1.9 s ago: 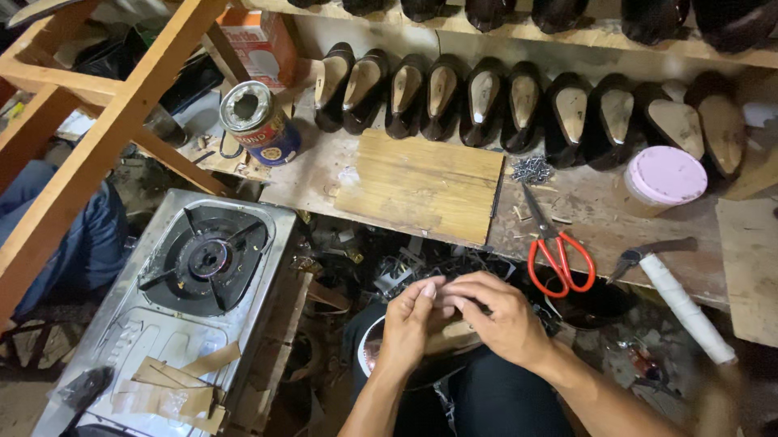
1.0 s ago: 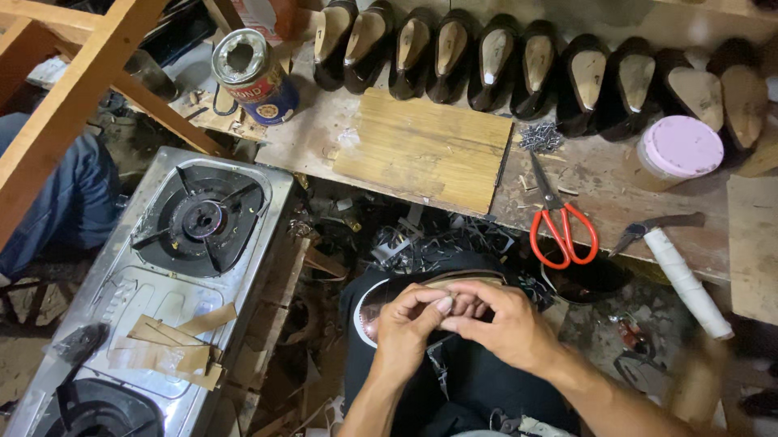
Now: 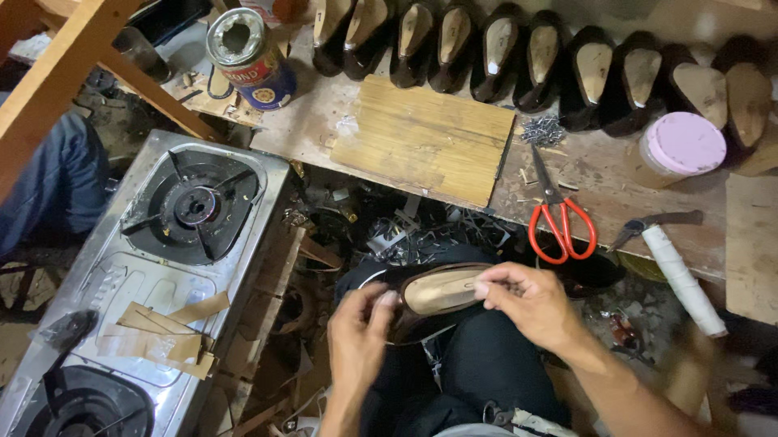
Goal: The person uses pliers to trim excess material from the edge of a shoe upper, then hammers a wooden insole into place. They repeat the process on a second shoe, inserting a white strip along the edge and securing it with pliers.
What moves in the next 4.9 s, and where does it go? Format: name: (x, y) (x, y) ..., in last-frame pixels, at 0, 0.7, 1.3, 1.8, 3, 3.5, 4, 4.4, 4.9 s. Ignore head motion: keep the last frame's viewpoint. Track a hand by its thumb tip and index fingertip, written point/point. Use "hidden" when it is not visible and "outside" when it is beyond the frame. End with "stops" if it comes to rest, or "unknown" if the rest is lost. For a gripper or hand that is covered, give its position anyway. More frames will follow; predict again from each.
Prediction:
dark brown shoe upper with white edge: (401, 303) (436, 311) (439, 314) (432, 314) (397, 316) (391, 312) stops
left hand: (393, 301)/(385, 293) (417, 330)/(412, 317) (421, 333)/(415, 320) (406, 330)/(405, 324) (362, 321)/(362, 325) (358, 316)/(357, 318) (363, 318)/(361, 324) (360, 314)/(361, 318) (357, 315)/(358, 318)
right hand: (482, 290)/(478, 286) (560, 282)/(561, 278) (530, 280)/(541, 281) (529, 279)/(539, 276) (509, 299)/(505, 278) (507, 299)/(503, 275) (497, 276)/(510, 282) (506, 282)/(516, 284) (513, 301)/(506, 276)

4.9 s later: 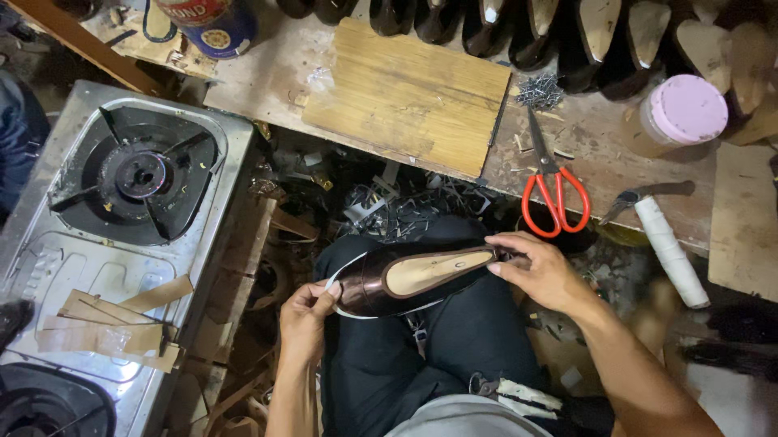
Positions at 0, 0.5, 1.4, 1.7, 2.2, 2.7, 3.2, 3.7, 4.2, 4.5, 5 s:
dark brown shoe upper with white edge: (371, 284) (377, 287) (377, 289) (378, 287) (376, 289) (373, 300) (400, 299) (416, 315) (440, 337) (454, 349) (516, 405)
wooden shoe last: (428, 272) (430, 302) (432, 303) (432, 299) (430, 299) (432, 282) (450, 255) (424, 360) (418, 360) (454, 373) (447, 382)
pliers with white-wrapped handles: (514, 393) (514, 393) (514, 393) (514, 393) (514, 393) (514, 393) (514, 393) (514, 393) (502, 381) (545, 361) (584, 421)
left hand: (336, 287)/(336, 290) (321, 316)/(322, 318) (328, 319)/(328, 322) (330, 317)/(329, 323) (327, 315)/(327, 320) (331, 309)/(334, 312) (369, 313)/(376, 316) (420, 343)/(416, 301) (415, 332)/(406, 304) (458, 366)/(448, 332) (518, 418)/(511, 374)
right hand: (496, 270)/(490, 244) (510, 294)/(497, 251) (492, 303)/(490, 265) (491, 301)/(487, 264) (489, 309)/(483, 268) (498, 274)/(492, 245) (410, 332)/(402, 313) (434, 336)/(427, 300) (500, 391)/(495, 349) (549, 398)/(544, 375) outside

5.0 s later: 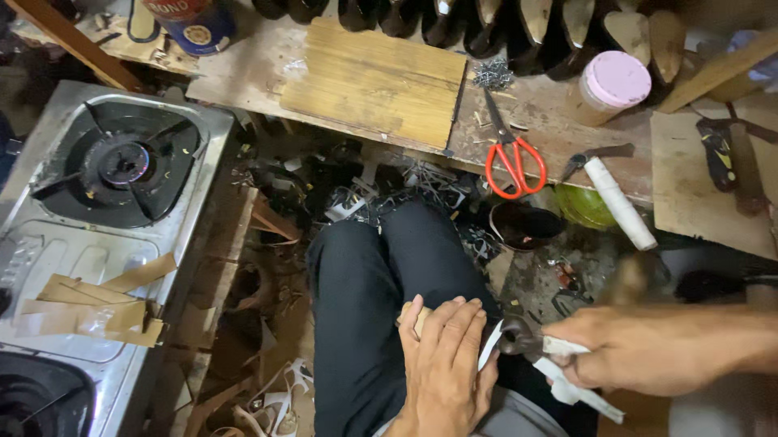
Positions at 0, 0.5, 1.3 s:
dark brown shoe upper with white edge: (489, 342) (500, 347) (454, 269)
pliers with white-wrapped handles: (550, 350) (553, 336) (484, 291)
left hand: (492, 357)/(481, 313) (499, 362)/(493, 313) (442, 291)/(443, 255)
right hand: (578, 375)/(580, 374) (572, 351)/(588, 356) (480, 305)/(492, 307)

